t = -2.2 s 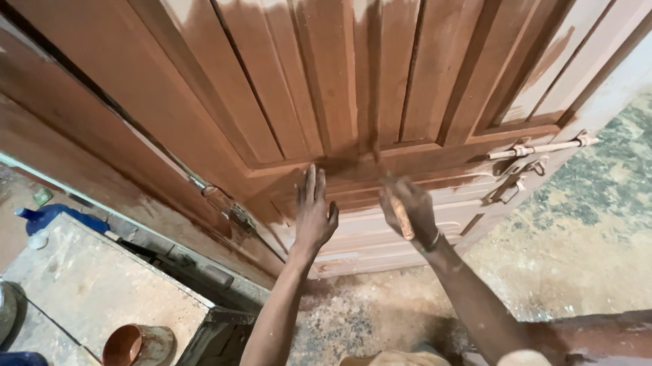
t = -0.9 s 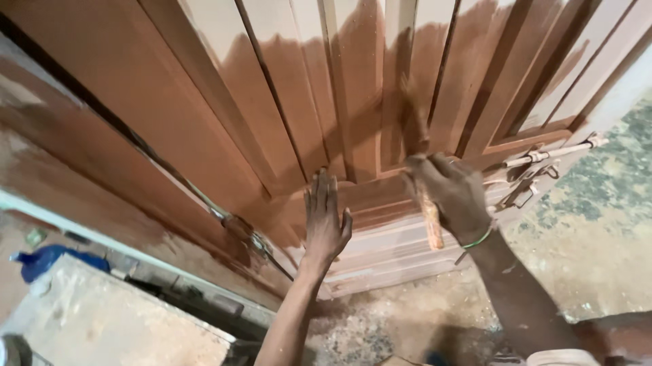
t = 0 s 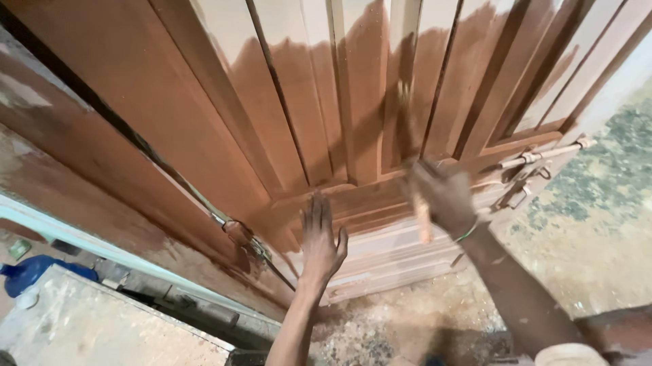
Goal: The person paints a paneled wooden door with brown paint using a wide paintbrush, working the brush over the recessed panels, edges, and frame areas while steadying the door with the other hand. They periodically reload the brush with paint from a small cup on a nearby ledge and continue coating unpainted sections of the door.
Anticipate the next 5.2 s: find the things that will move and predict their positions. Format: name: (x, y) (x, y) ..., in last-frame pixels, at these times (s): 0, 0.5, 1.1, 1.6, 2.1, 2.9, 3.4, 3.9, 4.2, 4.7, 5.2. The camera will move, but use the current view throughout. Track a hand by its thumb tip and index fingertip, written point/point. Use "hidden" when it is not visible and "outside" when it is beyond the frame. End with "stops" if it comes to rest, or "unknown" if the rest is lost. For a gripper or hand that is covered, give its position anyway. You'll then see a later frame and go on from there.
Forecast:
wide paintbrush with wooden handle: (413, 161) (392, 175) (354, 212) (340, 223) (318, 144) (263, 182) (260, 209) (284, 261) (281, 169) (338, 229) (378, 201)
left hand: (343, 228)/(323, 195) (329, 225)/(305, 193) (302, 228)/(274, 198) (294, 227)/(265, 197) (274, 232)/(244, 203) (254, 236)/(223, 209) (245, 243)/(212, 217) (240, 250)/(203, 221) (249, 239)/(214, 210) (281, 225)/(249, 193) (328, 206)/(299, 172)
right hand: (403, 190)/(405, 165) (389, 203)/(383, 190) (372, 223)/(351, 220) (356, 241)/(338, 233) (319, 180)/(313, 166) (268, 222)/(266, 203) (269, 225)/(257, 213) (287, 277)/(279, 263) (277, 204)/(271, 190) (352, 242)/(330, 233) (385, 219)/(368, 213)

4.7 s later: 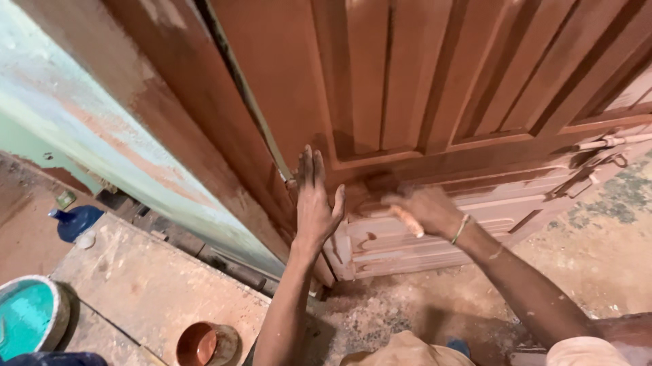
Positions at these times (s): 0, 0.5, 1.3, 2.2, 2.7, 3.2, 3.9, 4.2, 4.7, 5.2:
wide paintbrush with wooden handle: (390, 199) (437, 174) (470, 167) (516, 186) (651, 92) outside outside (648, 109) (634, 136) (567, 143)
left hand: (341, 187)/(315, 152) (391, 172)/(368, 134) (438, 154)/(415, 112) (496, 152)/(479, 106) (523, 144)/(517, 94) (550, 139)/(550, 85) (579, 132)/(568, 81) (570, 133)/(566, 78) (533, 153)/(518, 103) (488, 163)/(464, 119)
right hand: (403, 213)/(381, 203) (442, 193)/(424, 185) (479, 191)/(471, 184) (519, 197)/(513, 187) (645, 119)/(634, 100) outside outside (643, 132)/(635, 113) (622, 169)/(628, 144) (564, 174)/(566, 148)

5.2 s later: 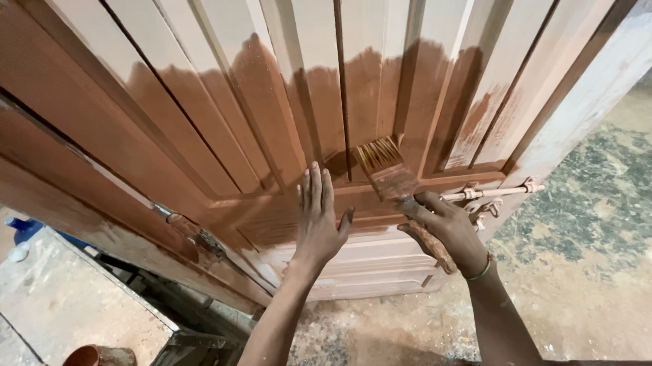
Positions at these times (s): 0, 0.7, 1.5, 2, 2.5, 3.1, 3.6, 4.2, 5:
wide paintbrush with wooden handle: (403, 199) (379, 229) (355, 215) (359, 179) (366, 145) (352, 214) (330, 198) (298, 165) (278, 205)
left hand: (351, 209)/(323, 169) (344, 192)/(317, 149) (312, 190)/(281, 150) (308, 196)/(280, 155) (303, 200)/(275, 160) (309, 201)/(278, 164) (287, 193)/(256, 153) (271, 196)/(238, 158) (247, 203)/(212, 166)
right hand: (402, 228)/(400, 204) (372, 246)/(369, 230) (353, 244)/(351, 229) (366, 202)/(360, 191) (361, 180)/(364, 163) (354, 236)/(348, 220) (336, 225)/(334, 216) (295, 199)/(289, 182) (285, 227)/(273, 214)

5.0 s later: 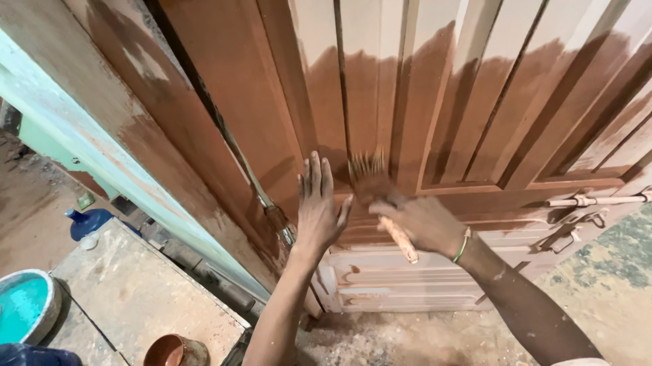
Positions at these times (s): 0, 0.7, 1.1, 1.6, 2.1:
wide paintbrush with wooden handle: (380, 201) (359, 210) (361, 162) (343, 223) (311, 227)
left hand: (349, 198)/(322, 159) (332, 201)/(302, 164) (317, 207)/(289, 173) (294, 224)/(261, 193) (267, 266)/(225, 244)
right hand: (387, 224)/(374, 210) (361, 234)/(354, 213) (349, 194)/(349, 172) (351, 238)/(335, 220) (317, 243)/(312, 232)

